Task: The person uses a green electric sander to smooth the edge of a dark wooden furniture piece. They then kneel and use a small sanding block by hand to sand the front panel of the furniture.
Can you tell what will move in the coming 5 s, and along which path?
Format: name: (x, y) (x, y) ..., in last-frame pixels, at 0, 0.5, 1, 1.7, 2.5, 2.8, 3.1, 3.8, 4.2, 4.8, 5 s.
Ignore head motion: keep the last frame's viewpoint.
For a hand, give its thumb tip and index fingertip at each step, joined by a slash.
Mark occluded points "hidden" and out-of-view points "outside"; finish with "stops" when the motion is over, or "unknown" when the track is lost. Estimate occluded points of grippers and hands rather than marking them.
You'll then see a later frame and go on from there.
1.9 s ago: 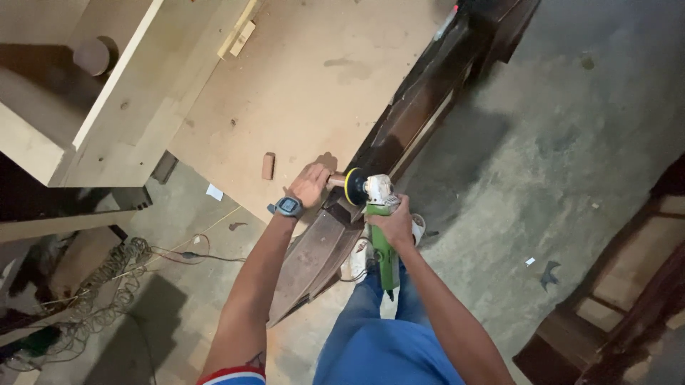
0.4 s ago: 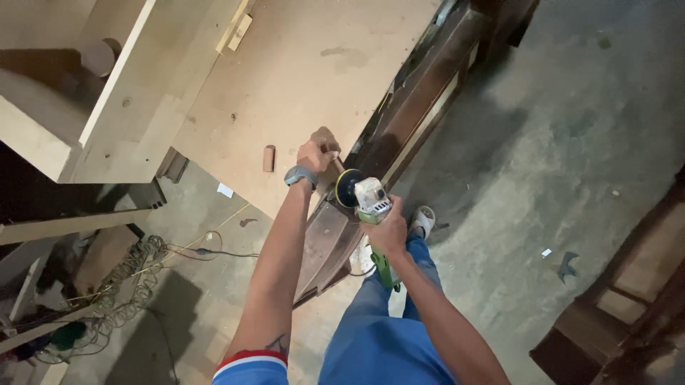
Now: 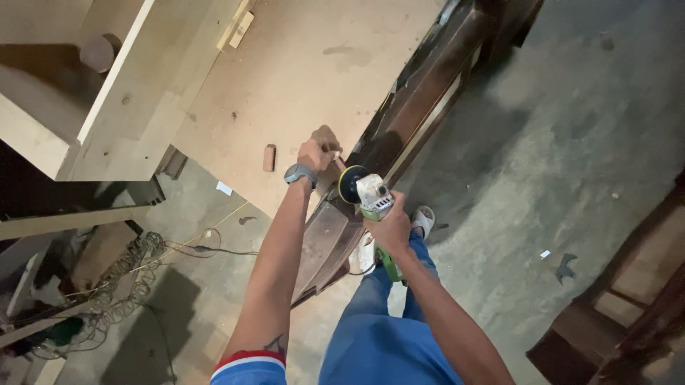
small reddish-brown wooden block: (339, 163) (340, 163) (340, 162) (336, 162) (340, 160) (339, 160) (339, 162) (340, 163) (338, 163) (327, 153) (317, 154)
left hand: (340, 152)/(332, 151) (341, 151)/(333, 149) (336, 167)/(339, 154) (331, 166)/(334, 160) (328, 161)/(336, 154) (329, 162)/(335, 154) (333, 163)/(335, 157) (333, 164)/(337, 159) (331, 166)/(336, 160) (323, 160)/(321, 151) (311, 172)/(306, 156)
right hand: (368, 219)/(390, 194) (373, 223)/(398, 198) (373, 206)/(409, 188) (362, 206)/(391, 188) (356, 216)/(386, 201) (352, 214)/(385, 197) (356, 216)/(387, 198) (366, 202)/(393, 185) (365, 204)/(391, 186) (379, 204)/(399, 193) (388, 203)/(398, 196)

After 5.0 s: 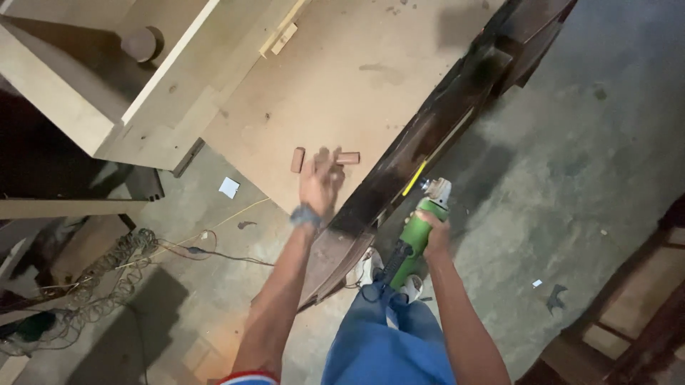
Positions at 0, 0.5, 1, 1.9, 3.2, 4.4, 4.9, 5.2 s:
green electric sander: (421, 222) (396, 222) (333, 217) (282, 167) (286, 170) (286, 170) hidden hidden
small reddish-brown wooden block: (348, 158) (348, 158) (348, 158) (374, 119) (373, 134) (396, 269) (355, 239) (357, 247)
left hand: (345, 175)/(342, 159) (365, 296)/(363, 271) (358, 264)/(344, 254) (301, 192)/(271, 178) (345, 182)/(339, 179) (294, 328)/(280, 331) (271, 314)/(262, 312) (271, 312)/(262, 309)
right hand: (414, 212)/(421, 208) (391, 213)/(386, 212) (316, 214)/(321, 205) (370, 129)/(372, 114) (376, 142)/(373, 125) (397, 267)/(396, 262) (360, 240)/(356, 238) (363, 250)/(366, 247)

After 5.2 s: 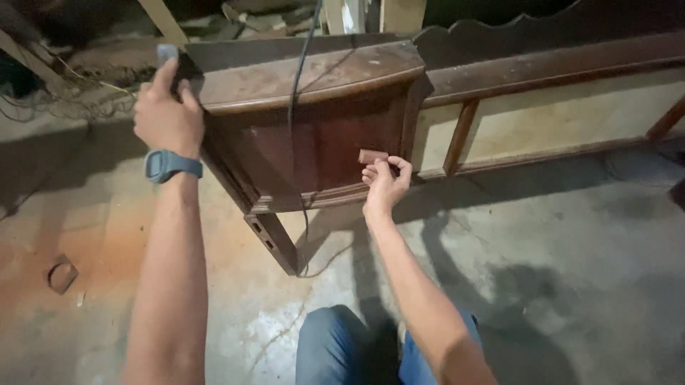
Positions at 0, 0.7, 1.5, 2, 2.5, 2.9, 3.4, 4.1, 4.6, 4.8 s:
left hand: (183, 86)/(175, 60) (182, 86)/(173, 65) (182, 85)/(172, 66) (307, 147)/(299, 149) (367, 152)/(357, 147) (357, 148)/(349, 143) (236, 145)/(237, 136) (281, 156)/(287, 159) (355, 192)/(358, 183) (352, 183)/(350, 164)
right hand: (379, 164)/(387, 162) (364, 153)/(381, 146) (364, 154)/(381, 149) (363, 155)/(382, 149) (375, 157)/(380, 152) (369, 157)/(380, 150) (359, 154)/(378, 152) (361, 154)/(379, 150) (379, 161)/(390, 157) (370, 157)/(384, 153)

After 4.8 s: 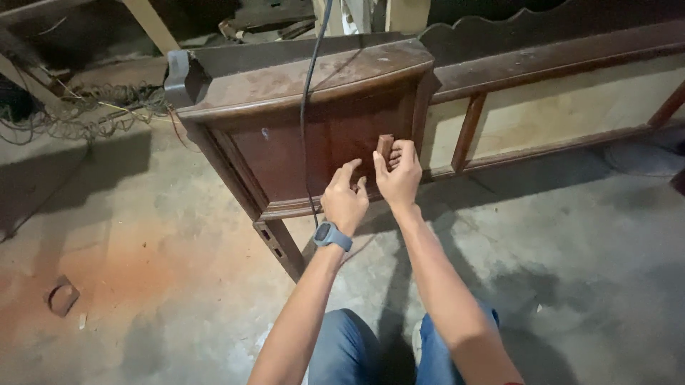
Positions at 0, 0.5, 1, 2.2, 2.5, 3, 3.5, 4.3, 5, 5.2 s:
left hand: (363, 181)/(360, 161) (375, 156)/(377, 133) (382, 152)/(385, 133) (385, 156)/(388, 134) (384, 155)/(388, 132) (377, 156)/(377, 167) (384, 156)/(394, 138) (380, 155)/(392, 135) (386, 155)/(389, 136) (386, 152)/(391, 135)
right hand: (379, 155)/(393, 149) (383, 154)/(395, 144) (392, 156)/(401, 144) (395, 161)/(386, 166) (393, 161)/(383, 165) (393, 155)/(386, 162) (392, 162)/(388, 167) (392, 162)/(387, 169) (400, 160)/(399, 134) (403, 162)/(400, 140)

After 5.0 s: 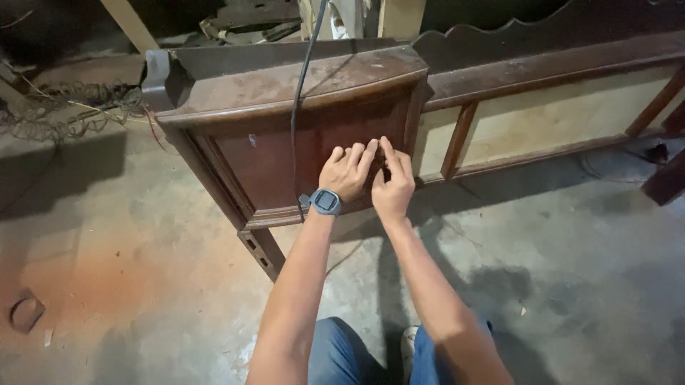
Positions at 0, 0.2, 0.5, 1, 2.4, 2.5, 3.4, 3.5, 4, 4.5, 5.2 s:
small reddish-brown wooden block: (379, 155) (381, 152) (379, 152) (381, 150) (375, 148) (374, 148) (371, 147) (373, 128) (376, 116) (378, 138) (378, 154)
left hand: (371, 161)/(375, 142) (371, 158)/(376, 141) (369, 158)/(376, 142) (370, 158)/(376, 141) (158, 98)/(148, 83) (155, 103)/(150, 84) (154, 111)/(144, 83) stops
right hand: (385, 166)/(385, 140) (388, 168)/(385, 146) (390, 165)/(390, 143) (384, 158)/(387, 155) (376, 149)/(382, 134) (375, 150)/(377, 138) (371, 146)/(382, 137) (373, 131)/(387, 124) (372, 116)/(385, 111) (372, 145)/(385, 139) (371, 161)/(388, 148)

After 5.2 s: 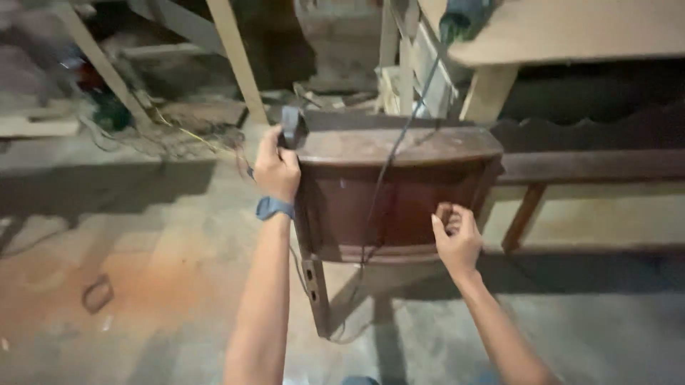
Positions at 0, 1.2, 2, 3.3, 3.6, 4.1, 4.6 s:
left hand: (280, 150)/(280, 128) (276, 148)/(276, 125) (390, 331)/(391, 333) (434, 218)/(438, 195) (430, 215)/(438, 195) (433, 213)/(443, 194) (437, 214)/(447, 195)
right hand: (436, 219)/(453, 210) (440, 220)/(457, 211) (442, 217)/(453, 223) (434, 317)/(433, 310) (460, 358)/(460, 346) (454, 364)/(455, 347) (464, 378)/(467, 363)

